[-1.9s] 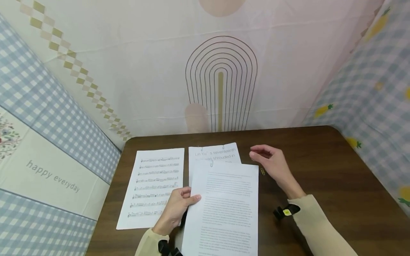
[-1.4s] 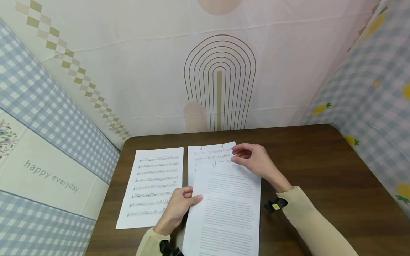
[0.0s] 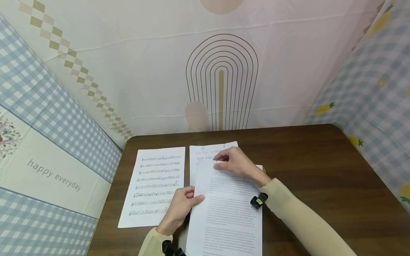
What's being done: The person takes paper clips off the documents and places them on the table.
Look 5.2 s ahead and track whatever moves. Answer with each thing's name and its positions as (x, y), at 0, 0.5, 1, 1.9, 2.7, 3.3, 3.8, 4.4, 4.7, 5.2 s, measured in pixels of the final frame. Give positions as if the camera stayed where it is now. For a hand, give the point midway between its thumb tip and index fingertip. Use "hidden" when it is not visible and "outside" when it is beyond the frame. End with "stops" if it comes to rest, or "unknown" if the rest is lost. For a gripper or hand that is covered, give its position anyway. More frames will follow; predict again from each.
small-print document: (227, 210) (227, 210) (226, 211) (227, 211) (220, 211) (211, 209) (198, 205) (183, 200) (171, 195) (157, 188)
green paper clip: (215, 161) (215, 161) (216, 162) (218, 161) (232, 152) (252, 155) (263, 161) (267, 165) stops
left hand: (206, 193) (206, 193) (206, 193) (207, 195) (200, 193) (191, 189) (178, 188) (162, 186) (150, 182) (140, 176)
right hand: (216, 164) (216, 164) (216, 164) (219, 162) (233, 154) (253, 156) (264, 161) (267, 165) stops

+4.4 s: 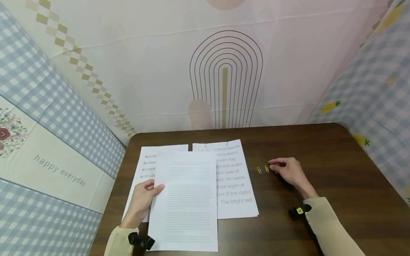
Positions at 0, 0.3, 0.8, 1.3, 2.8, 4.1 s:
small-print document: (185, 198) (174, 192) (160, 185) (156, 184) (158, 181) (160, 182)
left hand: (165, 183) (153, 179) (143, 173) (139, 171) (141, 168) (142, 167)
right hand: (271, 164) (270, 166) (271, 165) (271, 165) (272, 164) (249, 175)

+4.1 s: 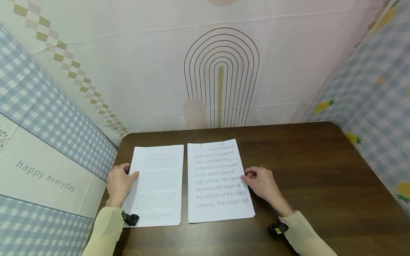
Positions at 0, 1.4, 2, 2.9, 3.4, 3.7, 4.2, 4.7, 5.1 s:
large-print document: (218, 179) (219, 180) (219, 178) (218, 179) (216, 183) (215, 189) (217, 200) stops
green paper clip: (222, 144) (222, 144) (222, 143) (222, 144) (224, 144) (227, 146) (233, 154) (236, 155) (236, 156)
green paper clip: (201, 145) (201, 145) (201, 146) (201, 146) (201, 143) (202, 146) (205, 152) (207, 154) (208, 154)
left hand: (135, 169) (190, 176) (193, 174) (198, 177) (194, 181) (193, 187) (195, 196) (199, 199) (199, 198)
right hand: (245, 175) (245, 178) (244, 179) (244, 180) (248, 170) (249, 159) (241, 150) (235, 156) (235, 157)

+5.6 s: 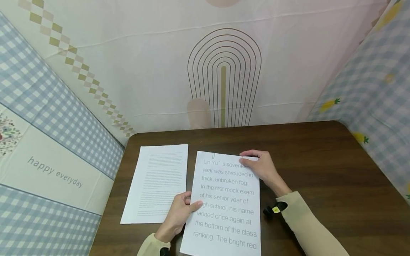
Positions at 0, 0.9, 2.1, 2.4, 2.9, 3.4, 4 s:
green paper clip: (242, 157) (258, 151) (274, 164) (273, 165) (273, 166) (273, 166) hidden
right hand: (241, 158) (259, 151) (274, 163) (273, 164) (272, 165) (273, 164) (259, 150)

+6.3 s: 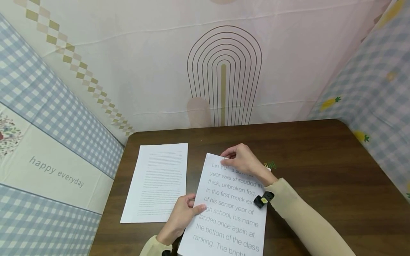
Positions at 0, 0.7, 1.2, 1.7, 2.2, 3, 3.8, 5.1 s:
large-print document: (229, 209) (230, 209) (230, 209) (230, 209) (225, 212) (218, 204) (216, 204) (212, 204)
green paper clip: (223, 159) (225, 158) (226, 158) (227, 158) (239, 147) (267, 152) (277, 160) (278, 163)
left hand: (208, 203) (209, 202) (210, 202) (210, 202) (206, 206) (198, 201) (197, 200) (193, 199)
right hand: (222, 160) (225, 160) (227, 160) (228, 161) (240, 148) (269, 153) (278, 160) (279, 159)

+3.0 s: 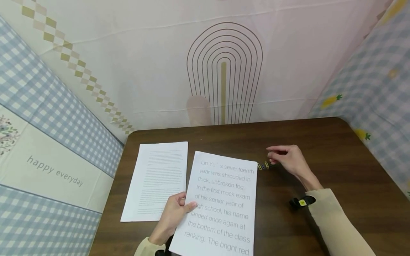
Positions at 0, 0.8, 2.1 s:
green paper clip: (268, 151) (278, 158) (279, 162)
right hand: (269, 152) (279, 159) (279, 157)

